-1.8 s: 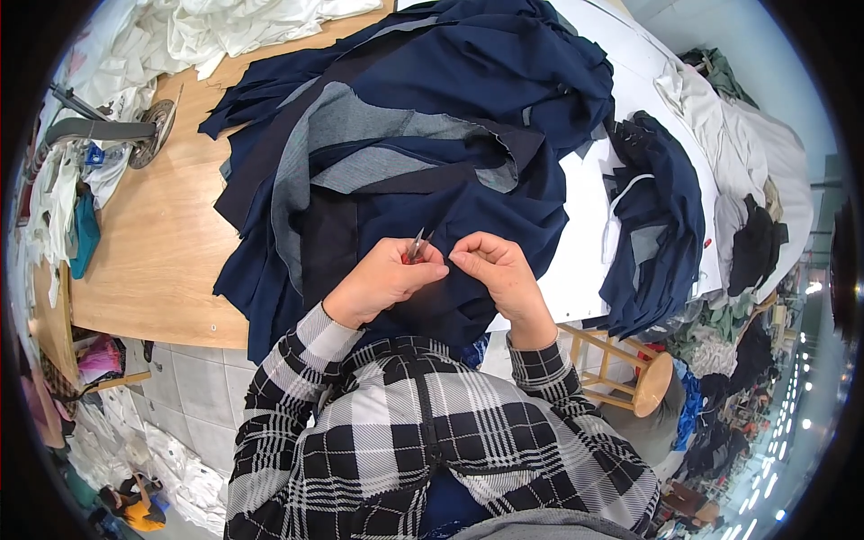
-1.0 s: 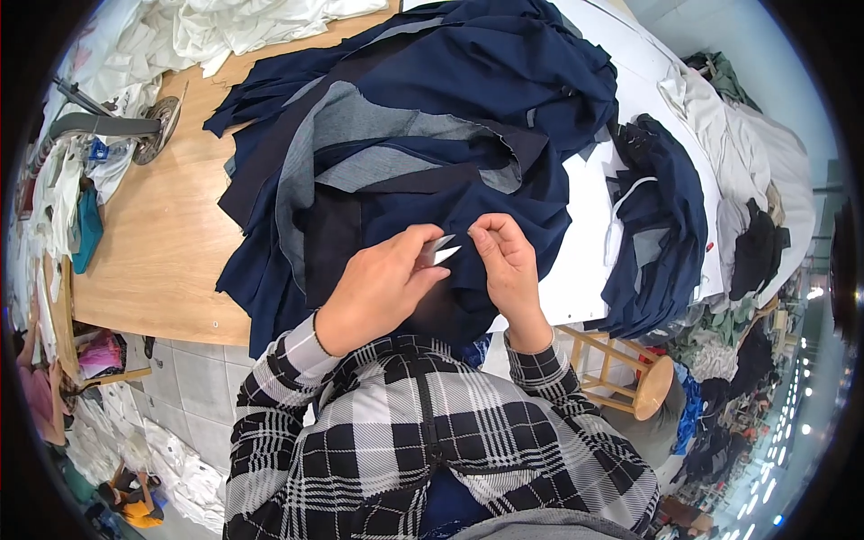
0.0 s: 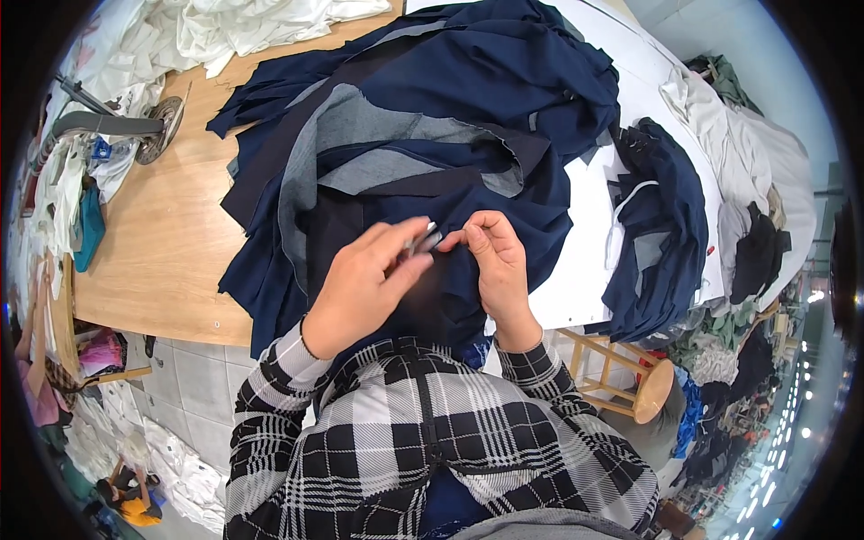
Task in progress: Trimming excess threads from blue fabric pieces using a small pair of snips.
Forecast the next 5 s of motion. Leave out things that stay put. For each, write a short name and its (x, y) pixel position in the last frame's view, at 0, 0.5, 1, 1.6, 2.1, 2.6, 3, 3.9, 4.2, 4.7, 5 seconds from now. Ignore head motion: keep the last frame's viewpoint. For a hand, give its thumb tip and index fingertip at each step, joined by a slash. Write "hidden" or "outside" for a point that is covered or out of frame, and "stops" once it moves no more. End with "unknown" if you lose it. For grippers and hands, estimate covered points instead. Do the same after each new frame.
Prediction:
small metal thread snips: (423, 242) (431, 258) (430, 261) (359, 262) (245, 274) (229, 298) (203, 293) hidden hidden (301, 273) (291, 277)
navy blue fabric piece with grey facing: (459, 229) (455, 229) (453, 231) (433, 236) (406, 248) (401, 233) (443, 154) (429, 229) (432, 232) (442, 232) (442, 229)
left hand: (426, 265)/(419, 220) (434, 278)/(420, 252) (432, 279)/(417, 256) (389, 287)/(379, 229) (278, 273)/(275, 269) (254, 288)/(253, 290) (220, 276)/(222, 274) (323, 302)/(318, 293) (327, 279)/(316, 275) (330, 269)/(326, 253) (322, 268)/(317, 259)
right hand: (471, 228)/(465, 228) (455, 235)/(454, 233) (451, 240)/(450, 237) (425, 248)/(426, 247) (503, 206)/(491, 196) (570, 99)/(562, 97) (725, 22)/(712, 15) (340, 245)/(341, 252) (349, 245)/(348, 251) (372, 235)/(365, 236) (376, 233)/(373, 231)

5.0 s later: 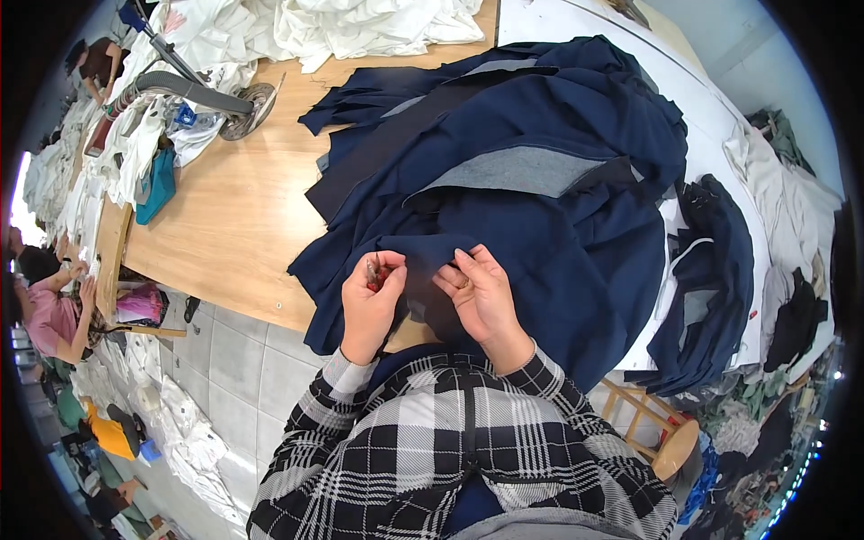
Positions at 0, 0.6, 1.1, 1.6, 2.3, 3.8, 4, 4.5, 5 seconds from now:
small metal thread snips: (375, 274) (396, 278) (414, 281) (407, 284) (398, 289) (370, 293) stops
left hand: (407, 271)/(403, 262) (416, 291)/(416, 282) (431, 278)/(428, 268) (433, 278)/(429, 269) (426, 295)/(424, 295) (398, 291)/(399, 286) stops
right hand: (463, 249)/(461, 247) (455, 260)/(472, 235) (453, 261)/(473, 234) (450, 262)/(471, 236) (447, 267)/(458, 233) (440, 276)/(439, 252) (439, 278)/(438, 253) unknown

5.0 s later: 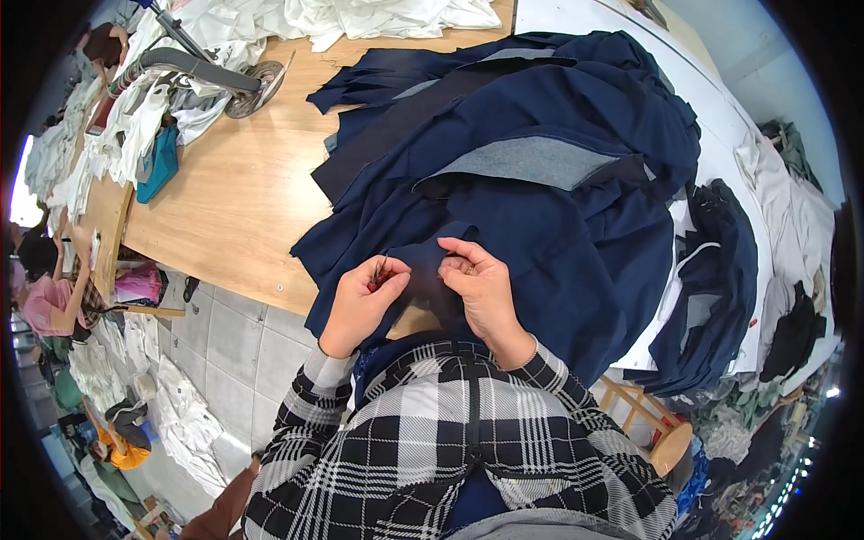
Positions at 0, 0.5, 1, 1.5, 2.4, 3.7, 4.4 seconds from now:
small metal thread snips: (378, 277) (413, 280) (393, 265) (394, 266) (388, 268) (412, 278) (424, 279)
left hand: (405, 275)/(407, 272) (427, 276)/(424, 265) (419, 262)/(421, 266) (413, 261)/(419, 265) (416, 265)/(422, 265) (421, 294)/(409, 266) (429, 296)/(412, 272)

